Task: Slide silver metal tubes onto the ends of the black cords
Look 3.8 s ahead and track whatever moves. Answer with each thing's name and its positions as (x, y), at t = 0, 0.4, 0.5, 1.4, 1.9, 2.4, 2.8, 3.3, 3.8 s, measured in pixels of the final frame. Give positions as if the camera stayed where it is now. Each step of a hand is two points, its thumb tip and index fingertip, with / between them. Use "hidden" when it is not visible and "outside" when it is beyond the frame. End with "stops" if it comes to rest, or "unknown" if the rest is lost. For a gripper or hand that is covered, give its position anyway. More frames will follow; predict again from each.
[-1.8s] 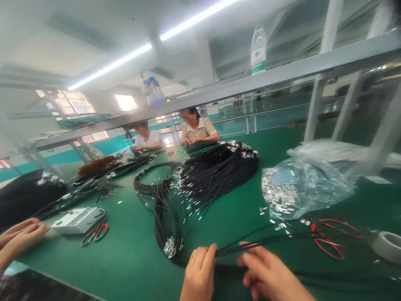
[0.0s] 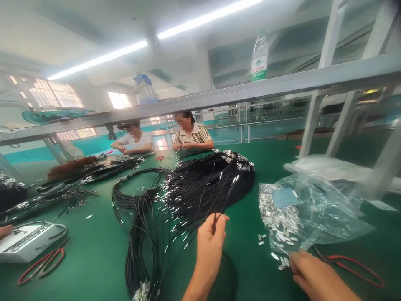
bunch of three black cords: (215, 221) (220, 229) (221, 231) (221, 236) (223, 238) (226, 241) (221, 239) stops
silver metal tube: hidden hidden hidden hidden (283, 205) (267, 209) (260, 205) (258, 204) (257, 203)
left hand: (224, 216)/(227, 224) (234, 224)/(236, 232) (237, 227)/(238, 235) (237, 231)/(238, 240) unknown
right hand: (302, 273)/(295, 277) (300, 264)/(289, 265) (300, 262)/(290, 264) (275, 246)/(272, 255) (288, 202)/(278, 204) (275, 206)/(269, 215) (276, 219)/(272, 222) (293, 259)/(280, 259) (298, 265)/(276, 254)

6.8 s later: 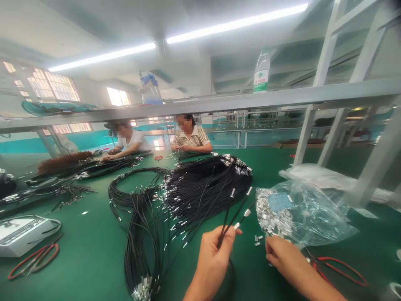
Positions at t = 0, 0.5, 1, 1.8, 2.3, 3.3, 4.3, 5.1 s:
bunch of three black cords: (221, 237) (222, 230) (226, 229) (228, 231) (221, 227) (219, 225) (225, 224) (223, 226)
silver metal tube: (247, 213) (242, 211) (245, 214) (246, 218) (237, 213) hidden hidden hidden
silver metal tube: hidden (271, 191) (249, 186) (246, 199) (241, 194) (233, 207) (239, 211) hidden
silver metal tube: hidden hidden hidden hidden hidden (271, 263) (244, 180) (233, 206)
left hand: (233, 228)/(241, 236) (229, 226)/(239, 234) (232, 228)/(243, 237) (234, 230)/(243, 240) (226, 225)/(237, 236) (225, 222)/(235, 232) (229, 226)/(239, 237) (228, 225)/(238, 235)
right hand: (275, 254)/(270, 257) (273, 190)/(268, 192) (248, 182)/(246, 185) (251, 197)/(251, 203) (241, 199)/(242, 199) (283, 265)/(275, 266) (245, 181)/(248, 180) (238, 202)/(233, 195)

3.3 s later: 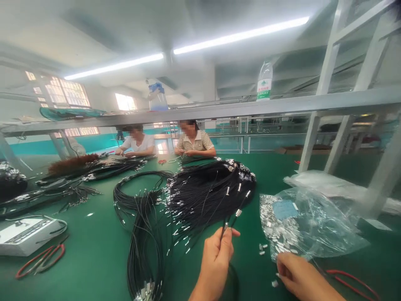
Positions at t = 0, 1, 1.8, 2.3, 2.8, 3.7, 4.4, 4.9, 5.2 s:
silver metal tube: (278, 275) (249, 186) (238, 212) (232, 224) (229, 223) (232, 225) hidden hidden hidden
silver metal tube: hidden hidden hidden hidden hidden (229, 198) (229, 223) stops
right hand: (290, 277)/(282, 278) (250, 188)/(253, 187) (243, 209)/(238, 201) (289, 292)/(280, 289) (267, 275)/(257, 273) (227, 196)/(231, 191) (267, 248)/(263, 251) (267, 245)/(259, 250) (255, 191)/(253, 191)

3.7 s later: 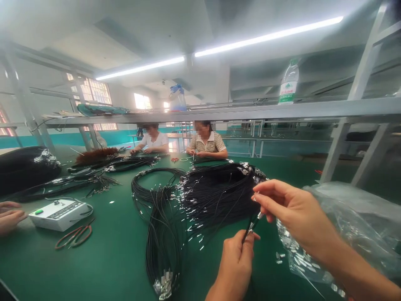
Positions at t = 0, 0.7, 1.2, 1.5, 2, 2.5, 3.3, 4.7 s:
bunch of three black cords: (246, 234) (245, 230) (244, 228) (244, 228) (246, 229) (247, 231) (254, 222) hidden
silver metal tube: (254, 197) (248, 223) (246, 221) (247, 221) (249, 224) hidden hidden hidden
silver metal tube: hidden hidden hidden (281, 195) (253, 188) (250, 225) hidden hidden
left hand: (252, 232)/(261, 241) (249, 231)/(259, 241) (248, 228)/(257, 240) (249, 229)/(257, 241) (250, 231)/(258, 242) (250, 231)/(260, 242) (264, 229)/(265, 220) unknown
right hand: (254, 194)/(255, 191) (286, 255)/(281, 257) (284, 252)/(275, 256) (283, 193)/(278, 194) (253, 181)/(251, 184) (250, 194)/(249, 188) (279, 213)/(276, 198) unknown

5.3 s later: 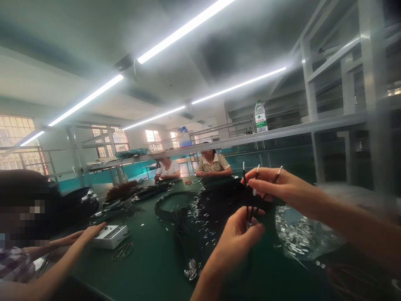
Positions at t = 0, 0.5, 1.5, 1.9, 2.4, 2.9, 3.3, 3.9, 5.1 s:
bunch of three black cords: (251, 209) (242, 193) (239, 185) (233, 184) (232, 180) (237, 180) (237, 182) (240, 186) (233, 203)
left hand: (265, 226)/(267, 215) (242, 197)/(251, 203) (236, 178)/(237, 189) (223, 177)/(218, 187) (232, 176)/(230, 189) (224, 205)/(223, 193) (217, 275)/(215, 272) (202, 284)/(207, 280) (235, 248)/(231, 247)
right hand: (247, 182)/(243, 185) (246, 174)/(250, 179) (242, 157)/(242, 167) (243, 159)/(243, 169) (229, 165)/(230, 172) (233, 160)/(232, 167) (231, 155)/(229, 161) (237, 157)/(236, 163) (233, 151)/(232, 158)

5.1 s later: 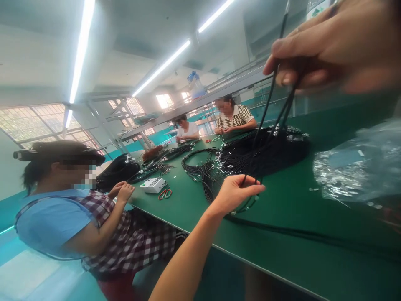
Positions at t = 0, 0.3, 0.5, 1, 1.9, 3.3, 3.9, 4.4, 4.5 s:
bunch of three black cords: (266, 142) (277, 139) (271, 145) (230, 165) (227, 163) (215, 157) (209, 157) (201, 154) (197, 155)
left hand: (266, 189)/(259, 188) (256, 183)/(250, 185) (269, 196)/(263, 192) (244, 172)/(244, 178) (240, 166)/(239, 177) (231, 169)/(225, 174) (222, 165)/(218, 168) (214, 156)/(208, 165) (210, 154)/(205, 163)
right hand: (272, 56)/(271, 69) (283, 52)/(285, 68) (280, 54)/(281, 69) (264, 127)/(261, 128) (236, 192)/(236, 197) (225, 215)/(224, 216) (226, 211)/(229, 215) (226, 211)/(226, 213) (225, 210)/(226, 212)

